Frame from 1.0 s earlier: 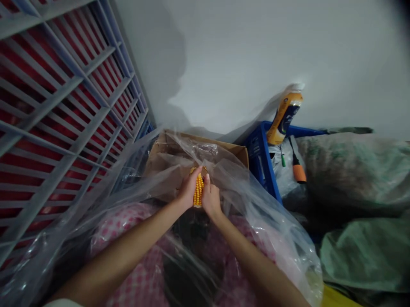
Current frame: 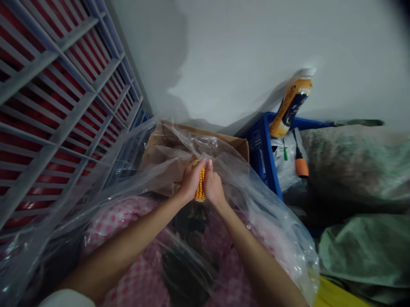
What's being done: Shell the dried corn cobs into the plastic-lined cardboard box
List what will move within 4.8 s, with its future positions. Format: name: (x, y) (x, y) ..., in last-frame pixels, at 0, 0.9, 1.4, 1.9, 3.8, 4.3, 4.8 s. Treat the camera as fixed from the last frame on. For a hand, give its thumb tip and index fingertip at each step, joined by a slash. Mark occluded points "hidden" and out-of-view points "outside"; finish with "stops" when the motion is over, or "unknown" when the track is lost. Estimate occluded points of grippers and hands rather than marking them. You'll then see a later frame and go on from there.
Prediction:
dried yellow corn cob: (201, 183) (202, 179) (205, 180) (203, 177) (199, 176) (204, 183) (197, 169)
left hand: (206, 159)/(204, 167) (207, 157)/(207, 165) (212, 161)/(210, 169) (205, 152)/(206, 163) (203, 155)/(200, 166) (207, 160)/(202, 172) (187, 142)/(193, 156)

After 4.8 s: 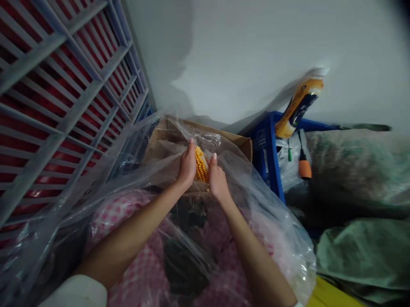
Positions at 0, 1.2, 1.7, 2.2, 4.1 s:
dried yellow corn cob: (201, 165) (200, 170) (203, 174) (199, 166) (205, 171)
left hand: (192, 138)/(197, 152) (194, 142)/(194, 154) (200, 145)/(199, 157) (189, 140)/(193, 152) (201, 150)/(202, 157)

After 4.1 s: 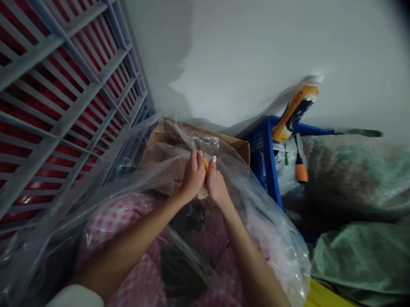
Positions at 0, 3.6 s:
dried yellow corn cob: (204, 175) (165, 170)
left hand: (200, 153)/(202, 161) (180, 152)/(173, 164)
right hand: (214, 154)/(197, 173) (195, 171)/(201, 185)

